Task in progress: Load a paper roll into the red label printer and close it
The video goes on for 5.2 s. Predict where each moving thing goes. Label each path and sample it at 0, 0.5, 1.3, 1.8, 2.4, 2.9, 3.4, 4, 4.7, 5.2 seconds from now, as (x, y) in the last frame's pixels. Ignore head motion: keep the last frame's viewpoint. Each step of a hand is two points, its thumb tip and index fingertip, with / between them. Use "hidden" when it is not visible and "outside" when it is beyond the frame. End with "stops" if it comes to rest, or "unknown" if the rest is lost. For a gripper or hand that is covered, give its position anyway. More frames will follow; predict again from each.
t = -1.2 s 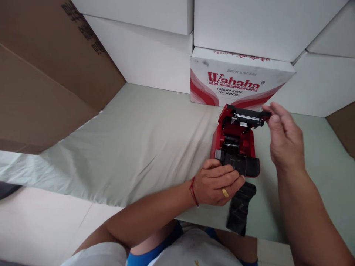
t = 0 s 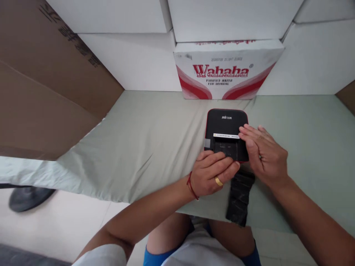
black paper roll with longer tail: (223, 130) (223, 130) (223, 130) (223, 130) (269, 163) (265, 169) stops
black paper roll with shorter tail: (244, 179) (244, 179) (244, 179) (244, 179) (244, 179) (243, 185) (227, 127) (219, 127) (216, 129) (216, 129)
left hand: (230, 170)/(241, 167) (202, 135)/(196, 113) (208, 145)/(206, 117) (199, 131)/(205, 120) (205, 137)/(208, 120) (205, 137)/(208, 121) (220, 179)/(229, 162) (222, 171)/(236, 164) (223, 174)/(238, 168) (226, 174)/(238, 171)
right hand: (247, 143)/(234, 135) (240, 155)/(232, 140) (236, 133)/(229, 141) (229, 130)/(226, 131) (274, 162)/(270, 157) (245, 187)/(233, 176) (227, 128)/(223, 124) (222, 125)/(217, 124) (257, 101)/(246, 108) unknown

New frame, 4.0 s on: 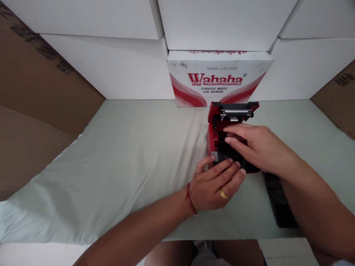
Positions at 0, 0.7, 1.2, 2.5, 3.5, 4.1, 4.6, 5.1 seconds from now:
black paper roll with shorter tail: (226, 137) (228, 142) (228, 142) hidden hidden (226, 139) (231, 138) (273, 159)
left hand: (233, 184)/(250, 176) (235, 188)/(253, 181) (238, 187)/(252, 183) (219, 170)/(222, 146) (216, 155)/(201, 122) (198, 147)/(195, 151) (199, 143)/(193, 143) (199, 133)/(186, 153)
right hand: (228, 135)/(221, 133) (267, 111)/(252, 117) unknown

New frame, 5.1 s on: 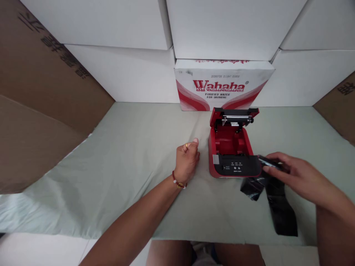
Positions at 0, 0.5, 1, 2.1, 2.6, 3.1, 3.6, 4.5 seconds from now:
black paper roll with longer tail: (275, 182) (276, 176) hidden (227, 141) hidden hidden hidden (226, 143)
black paper roll with shorter tail: (272, 164) (258, 180) stops
left hand: (202, 136)/(188, 155) (200, 147)/(193, 151) (199, 148)/(199, 150) (233, 182)/(243, 176) (230, 180)/(241, 176) (212, 160)/(221, 147) (220, 160)/(211, 124) (201, 138)/(200, 138)
right hand: (264, 166)/(260, 163) (274, 179)/(268, 169) unknown

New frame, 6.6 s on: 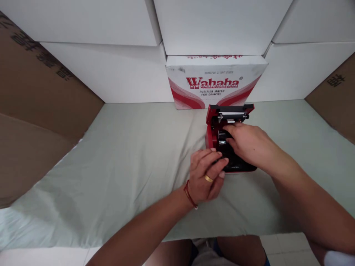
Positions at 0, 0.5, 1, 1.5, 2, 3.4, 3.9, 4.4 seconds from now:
black paper roll with shorter tail: (226, 137) (226, 141) (226, 141) hidden hidden (224, 139) (228, 139) (260, 178)
left hand: (222, 174)/(230, 161) (232, 179)/(242, 168) (237, 179)/(249, 171) (238, 178)/(250, 170) (207, 153)/(217, 142) (194, 150)/(195, 152) (195, 152)/(197, 154) (195, 154)/(197, 154)
right hand: (230, 138)/(225, 135) (261, 108)/(254, 102) (252, 129)/(243, 113) (253, 154)/(240, 143) (252, 152)/(240, 144) (231, 137)/(225, 141) (232, 140)/(230, 135) (261, 178)/(253, 166)

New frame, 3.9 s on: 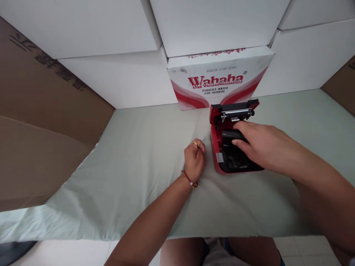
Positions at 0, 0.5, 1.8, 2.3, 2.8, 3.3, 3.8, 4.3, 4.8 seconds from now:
black paper roll with longer tail: (301, 162) (301, 162) (263, 138) (228, 134) (230, 138) stops
black paper roll with shorter tail: (234, 137) (270, 177) hidden (269, 172) stops
left hand: (201, 152)/(203, 154) (201, 153)/(202, 154) (212, 159)/(215, 152) (243, 186)/(250, 181) (242, 178)/(250, 172) (243, 180)/(252, 180) (242, 180)/(252, 178) (216, 162)/(221, 140) (219, 155)/(204, 127)
right hand: (238, 138)/(236, 133) (271, 177)/(263, 164) (266, 149)/(257, 144) (231, 133)/(223, 133) (250, 125)/(241, 121) (260, 107)/(250, 95) (258, 158)/(248, 142) (262, 157)/(263, 130) (253, 180)/(240, 159)

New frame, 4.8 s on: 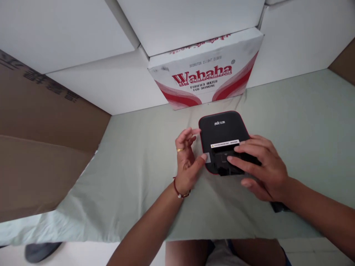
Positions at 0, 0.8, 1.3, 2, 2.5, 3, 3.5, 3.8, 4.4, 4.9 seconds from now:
black paper roll with longer tail: (219, 138) (219, 138) (218, 136) (293, 160) (257, 138) stops
black paper roll with shorter tail: (278, 206) (278, 206) (278, 206) (278, 206) (261, 170) (243, 148) (217, 133) (214, 139) (218, 140) hidden
left hand: (206, 156)/(188, 128) (207, 157)/(194, 124) (208, 155)/(199, 127) (206, 155)/(202, 128) (206, 154)/(201, 128) (204, 152)/(197, 129) (227, 179)/(235, 163) (229, 180)/(241, 166) (235, 181)/(251, 175) (234, 179)/(248, 173)
right hand: (242, 182)/(227, 160) (230, 135)/(222, 136) (227, 135)/(224, 132) (286, 156)/(277, 149) (264, 161)/(250, 160) (245, 145)/(233, 134) (225, 129)/(221, 134) (219, 134)/(214, 137) (252, 110)/(235, 101) (249, 146)/(232, 140)

